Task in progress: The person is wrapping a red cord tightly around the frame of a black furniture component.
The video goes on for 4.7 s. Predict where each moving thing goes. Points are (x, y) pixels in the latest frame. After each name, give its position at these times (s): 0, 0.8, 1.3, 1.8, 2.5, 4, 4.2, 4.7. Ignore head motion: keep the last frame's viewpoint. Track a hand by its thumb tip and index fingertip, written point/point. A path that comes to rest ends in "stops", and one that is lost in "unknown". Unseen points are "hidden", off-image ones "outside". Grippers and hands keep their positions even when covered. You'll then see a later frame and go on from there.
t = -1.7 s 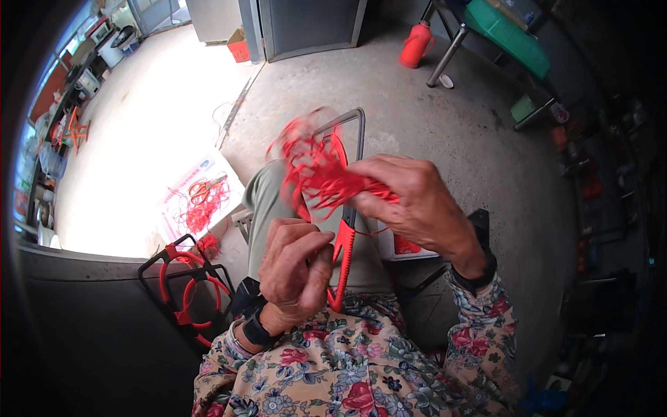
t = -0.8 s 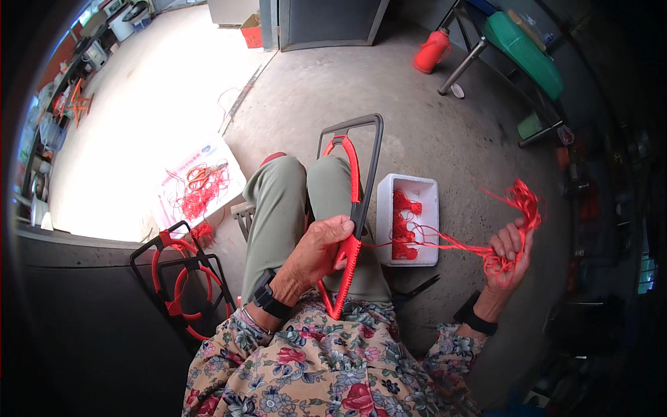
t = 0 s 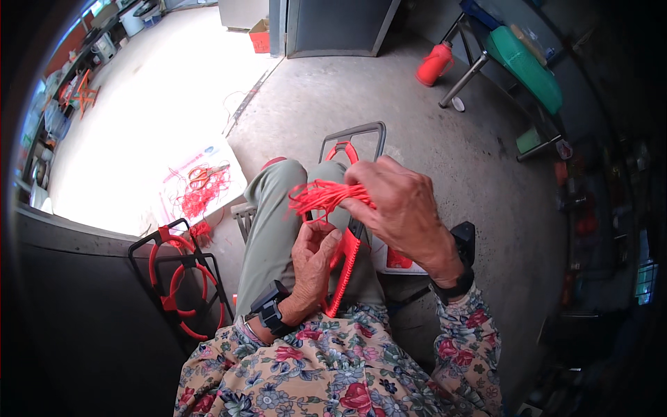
black frame partly wrapped in red cord: (349, 221) (359, 222) (360, 218) (367, 223) (360, 217) (369, 227) stops
bundle of red cord: (333, 196) (372, 201) (388, 206) (407, 238) (456, 261) (460, 281) (461, 280) (411, 266)
left hand: (337, 233)/(331, 227) (350, 220)/(358, 222) (354, 233)/(362, 244) (360, 231)/(374, 226) (355, 226)/(364, 234) (361, 235)/(371, 235) (374, 252)/(377, 231) (383, 264)/(375, 220)
right hand: (355, 199)/(360, 181) (407, 229)/(411, 226) (378, 241)/(371, 233) (414, 243)/(425, 218) (458, 260)/(451, 275) (442, 300)/(429, 319) (451, 291)/(438, 320) (398, 298)/(389, 271)

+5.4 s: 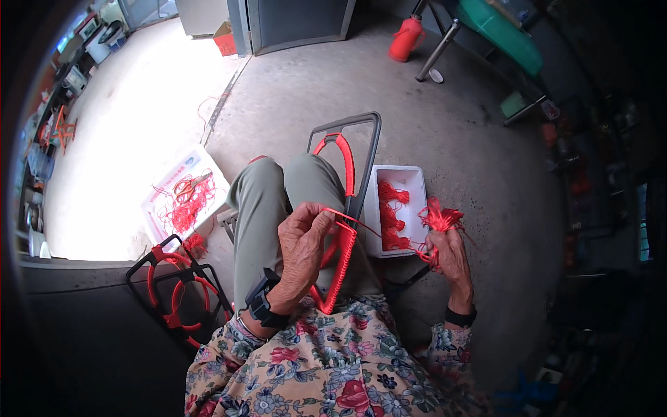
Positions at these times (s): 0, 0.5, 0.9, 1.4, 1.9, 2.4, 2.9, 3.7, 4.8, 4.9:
black frame partly wrapped in red cord: (348, 208) (346, 207) (334, 204) (343, 203) (349, 207) (351, 211) (351, 213) (354, 216) (353, 220) (353, 214)
bundle of red cord: (440, 226) (345, 199) (312, 185) (312, 186) (342, 191) (401, 220) (508, 262) (386, 240) (390, 252) (437, 221)
left hand: (330, 213)/(332, 213) (322, 210)/(322, 211) (321, 213)/(320, 215) (314, 214)/(312, 216) (338, 229)/(338, 226) (335, 220)/(340, 219) (329, 212)/(341, 221) (348, 221)/(354, 220) (345, 227)/(351, 230) (346, 217)/(352, 219)
right hand: (435, 230)/(433, 236) (338, 219)/(339, 206) (325, 214)/(321, 192) (353, 231)/(355, 218) (340, 232)/(352, 211) (425, 215)/(409, 195) (526, 258)/(508, 247) (387, 240)/(376, 236) (394, 256)/(385, 255) (428, 221)/(423, 218)

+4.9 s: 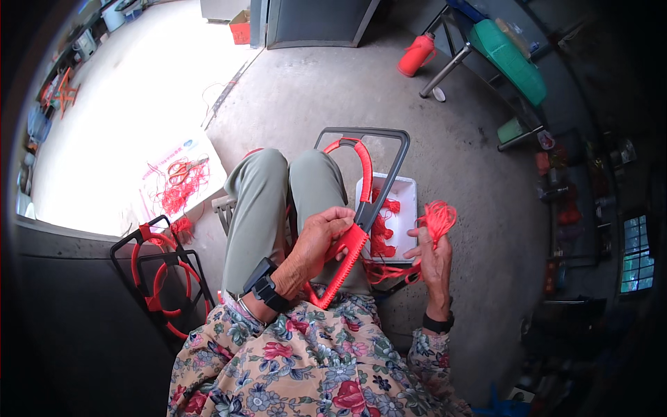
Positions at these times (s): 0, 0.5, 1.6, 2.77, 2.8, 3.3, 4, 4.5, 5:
bundle of red cord: (434, 229) (332, 166) (344, 211) (396, 245) (394, 244) (418, 279) (457, 267) (408, 252) (419, 240)
left hand: (350, 215)/(354, 218) (361, 174)/(359, 176) (344, 226)/(347, 207) (353, 228)/(356, 226) (353, 228)/(356, 225) (351, 216)/(359, 220) (353, 219)/(357, 227) (354, 222)/(357, 229) (355, 224)/(359, 231)
right hand: (426, 229)/(420, 226) (355, 212)/(361, 154) (360, 219)/(356, 203) (376, 252)/(371, 245) (376, 253)/(372, 251) (401, 315)/(403, 315) (444, 263)/(437, 266) (380, 261)/(382, 272) (400, 247)/(399, 257)

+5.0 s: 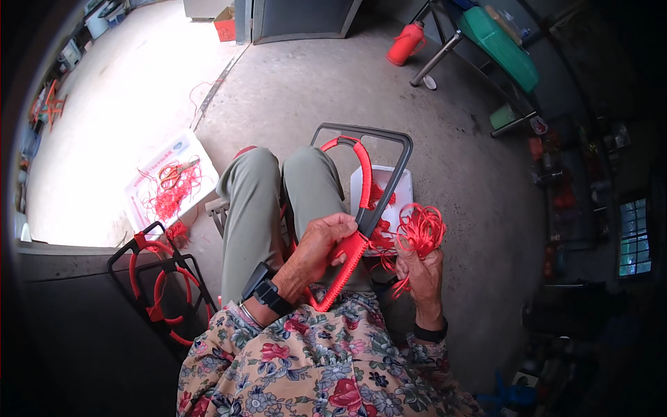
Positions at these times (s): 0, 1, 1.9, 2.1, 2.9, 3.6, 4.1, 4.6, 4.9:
black frame partly wrapped in red cord: (357, 217) (357, 217) (359, 217) (360, 216) (360, 216) (319, 202) (276, 204) (253, 206) (260, 207)
bundle of red cord: (419, 236) (395, 242) (399, 233) (400, 236) (402, 232) (373, 233) (340, 236) (329, 201) (318, 186)
left hand: (353, 222)/(357, 229) (352, 221)/(357, 226) (354, 222)/(358, 227) (354, 221)/(359, 226) (354, 224)/(361, 227) (318, 224)/(326, 224) (269, 230)/(293, 221) (245, 230)/(275, 222) (256, 234)/(279, 224)
right hand: (400, 243)/(399, 253) (374, 255)/(374, 253) (380, 245)/(376, 241) (382, 252)/(377, 246) (393, 242)/(388, 240) (360, 260)/(356, 255) (330, 269)/(321, 268) (305, 230)/(304, 229) (286, 209)/(294, 198)

